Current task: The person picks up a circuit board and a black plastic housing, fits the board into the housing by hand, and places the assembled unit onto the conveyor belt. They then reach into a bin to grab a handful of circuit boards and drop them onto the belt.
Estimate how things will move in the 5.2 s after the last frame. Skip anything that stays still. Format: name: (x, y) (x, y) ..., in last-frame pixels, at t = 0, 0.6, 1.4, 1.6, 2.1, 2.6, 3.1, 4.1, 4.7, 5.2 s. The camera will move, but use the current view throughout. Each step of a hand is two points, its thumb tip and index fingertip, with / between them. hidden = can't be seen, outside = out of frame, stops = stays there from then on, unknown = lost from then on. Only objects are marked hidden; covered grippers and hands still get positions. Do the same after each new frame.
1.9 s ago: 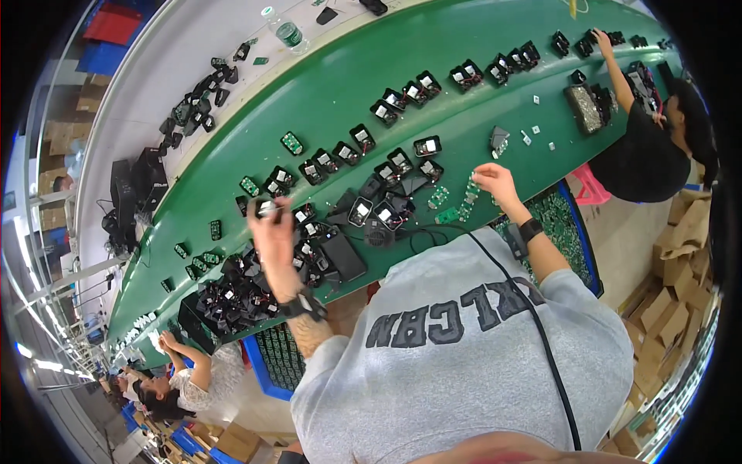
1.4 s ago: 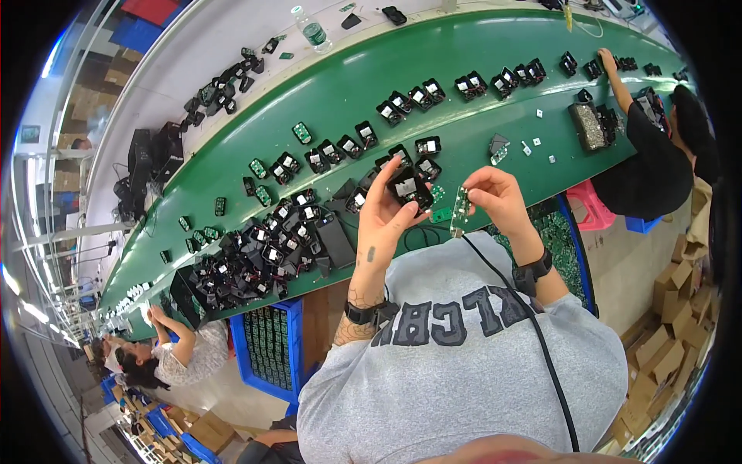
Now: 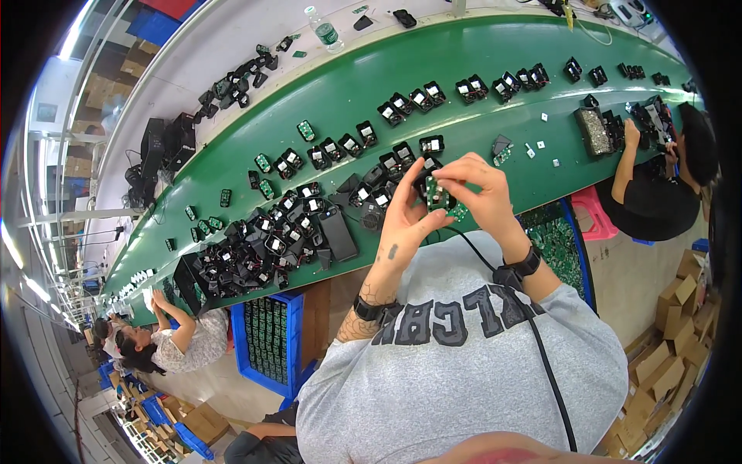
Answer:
black plastic housing: (430, 190) (428, 178) (424, 181) (431, 183) (438, 185) (446, 184) (449, 185) (448, 184) (476, 196) (468, 197)
green circuit board: (436, 193) (431, 177) (434, 184) (439, 188) (446, 190) (450, 192) (451, 192) (451, 185) (474, 204) (492, 201)
left hand: (441, 213)/(422, 162) (443, 196)/(413, 155) (435, 194)/(416, 159) (436, 197)/(428, 161) (441, 199)/(437, 166) (441, 204)/(446, 170) (442, 199)/(447, 172) (449, 200)/(440, 165) (457, 210)/(454, 172) (460, 208)/(461, 177)
right hand: (445, 186)/(440, 173) (448, 190)/(450, 185) (448, 193)/(440, 191) (450, 189)/(441, 191) (457, 189)/(448, 194) (460, 191)/(447, 193) (459, 192)/(442, 191) (460, 189)/(447, 188) (468, 228)/(467, 194) (482, 218)/(483, 184)

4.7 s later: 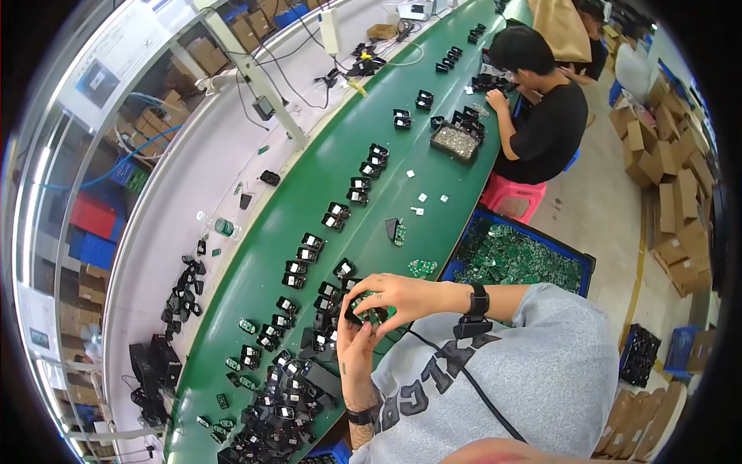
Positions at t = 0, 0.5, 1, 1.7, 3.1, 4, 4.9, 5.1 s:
black plastic housing: (364, 310) (367, 309) (361, 301) (352, 301) (347, 325) (249, 319) (250, 311) (250, 311)
green circuit board: (373, 312) (380, 300) (370, 303) (352, 299) (347, 324) (249, 318) (249, 311) (249, 311)
left hand: (366, 324)/(349, 297) (371, 319)/(358, 296) (358, 317)/(341, 288) (377, 308)/(346, 281) (373, 325)/(337, 296) (263, 315)/(246, 314) (242, 384)/(234, 388) (237, 384)/(225, 388)
right hand: (380, 332)/(359, 313) (382, 319)/(363, 298) (378, 322)/(361, 311) (384, 317)/(361, 306) (359, 315)/(346, 301) (420, 266)/(419, 258) (415, 264)/(410, 253) (416, 268)/(410, 255)

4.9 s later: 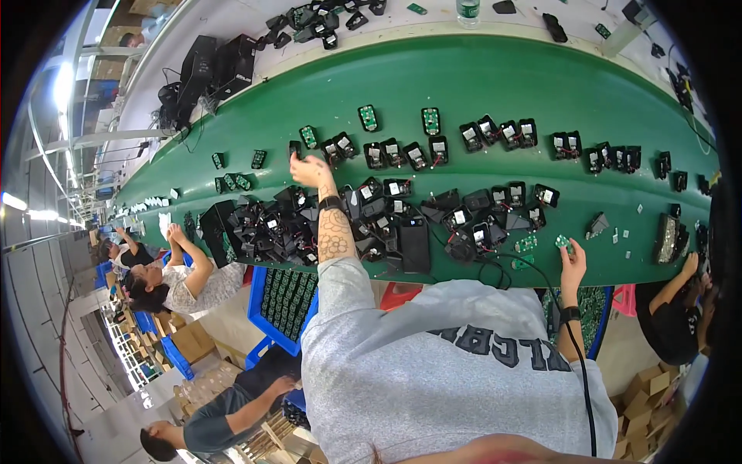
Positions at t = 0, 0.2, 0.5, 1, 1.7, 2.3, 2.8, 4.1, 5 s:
black plastic housing: (294, 150) (294, 150) (293, 153) (310, 173) stops
bunch of black plastic housings: (392, 152) (392, 152) (392, 152) (397, 153) (392, 151) (417, 155) (460, 220) (482, 228) hidden
left hand: (307, 156)/(293, 152) (301, 152)/(282, 147) (295, 154)/(283, 146) (357, 141)/(340, 130) (399, 159)/(386, 140) (410, 166)/(399, 151) (458, 234)/(444, 208) (453, 146)/(441, 135) (538, 255)/(542, 217)
right hand: (564, 250)/(571, 239) (563, 256)/(571, 243) (566, 240)/(573, 225) (429, 165)/(454, 135) (392, 167)/(418, 132) (411, 180)/(425, 132) (465, 246)/(470, 203) (521, 166)/(534, 142) (573, 252)/(572, 240)

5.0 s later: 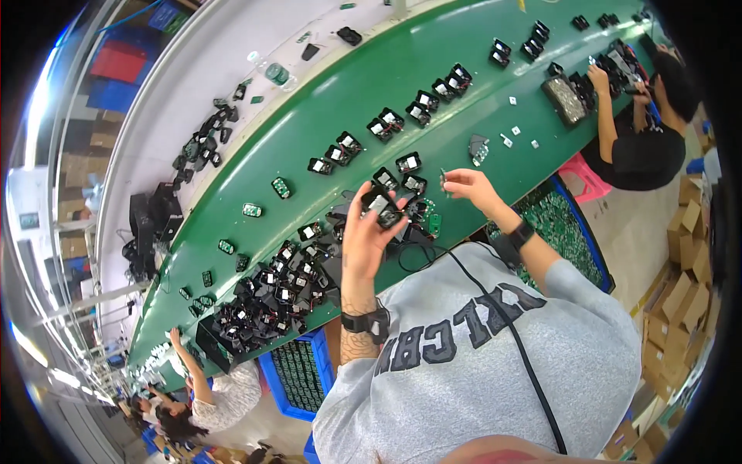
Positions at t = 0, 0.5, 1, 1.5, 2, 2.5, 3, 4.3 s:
black plastic housing: (381, 208) (375, 214) (387, 231) (399, 236) (387, 231) (391, 232) (383, 223) (383, 233)
green circuit board: (444, 182) (411, 211) (417, 203) (418, 203) (394, 225) (397, 226) (388, 218) (403, 218)
left hand: (373, 210)/(366, 184) (395, 229)/(368, 196) (409, 245)/(387, 214) (416, 248)/(397, 214) (394, 230)/(381, 205) (395, 229)/(383, 205) (387, 225)/(371, 202) (398, 233)/(387, 212)
right hand: (449, 188)/(444, 179) (417, 217)/(403, 203) (424, 212)/(410, 195) (424, 215)/(413, 199) (416, 242)/(408, 224) (421, 227)/(416, 220) (406, 220)/(400, 208) (410, 232)/(406, 227)

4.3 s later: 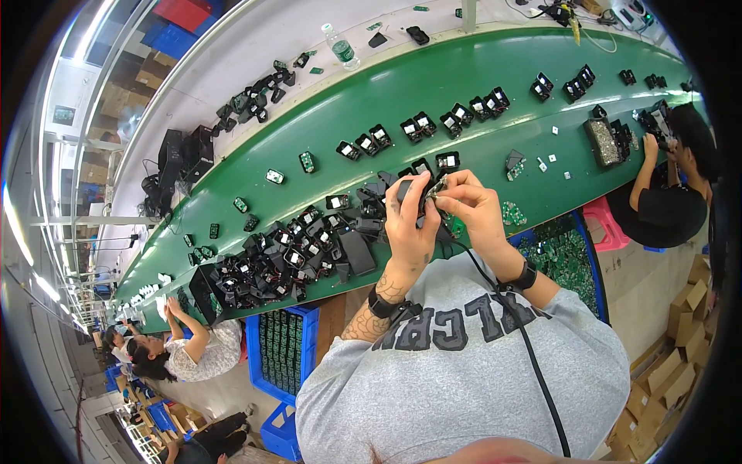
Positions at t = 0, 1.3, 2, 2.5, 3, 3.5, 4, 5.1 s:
black plastic housing: (416, 195) (439, 207) (437, 222) (424, 251) (369, 302) (361, 314) (364, 308) (380, 274)
green circuit board: (436, 189) (447, 204) (446, 221) (427, 249) (380, 300) (372, 310) (366, 308) (379, 272)
left hand: (430, 200)/(425, 174) (437, 202)/(435, 180) (436, 210)/(442, 187) (443, 201)/(450, 185) (386, 226)/(376, 205) (395, 235)/(372, 207) (394, 229)/(373, 199) (413, 215)/(392, 182)
right hand: (439, 204)/(437, 199) (462, 227)/(457, 204) (462, 233)/(448, 192) (466, 223)/(454, 186) (414, 226)/(385, 203) (406, 220)/(385, 205) (404, 229)/(387, 220) (417, 203)/(401, 179)

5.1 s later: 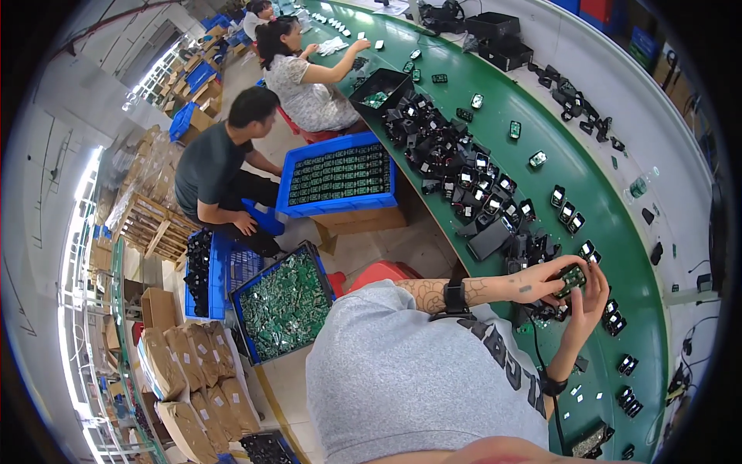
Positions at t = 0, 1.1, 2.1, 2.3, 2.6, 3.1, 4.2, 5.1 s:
black plastic housing: (569, 280) (596, 273) (515, 146) (505, 144) (580, 227) hidden hidden hidden
green circuit board: (570, 278) (596, 273) (516, 146) (505, 144) (580, 227) hidden hidden hidden
handful of green circuit boards: hidden hidden hidden hidden hidden (470, 430) (449, 442) (569, 392)
left hand: (561, 287)/(583, 261) (552, 287)/(575, 251) (508, 153)/(506, 148) (500, 153)/(502, 147) (566, 309)/(571, 310) (493, 427)/(505, 422) (457, 450)/(464, 452) (563, 391)/(578, 391)
right hand: (572, 287)/(586, 269) (566, 279)/(574, 260) (557, 390)/(560, 388) (481, 429)/(478, 431) (434, 426)/(419, 440) (473, 440)/(471, 454) (454, 440)/(456, 441) (566, 402)/(570, 413)

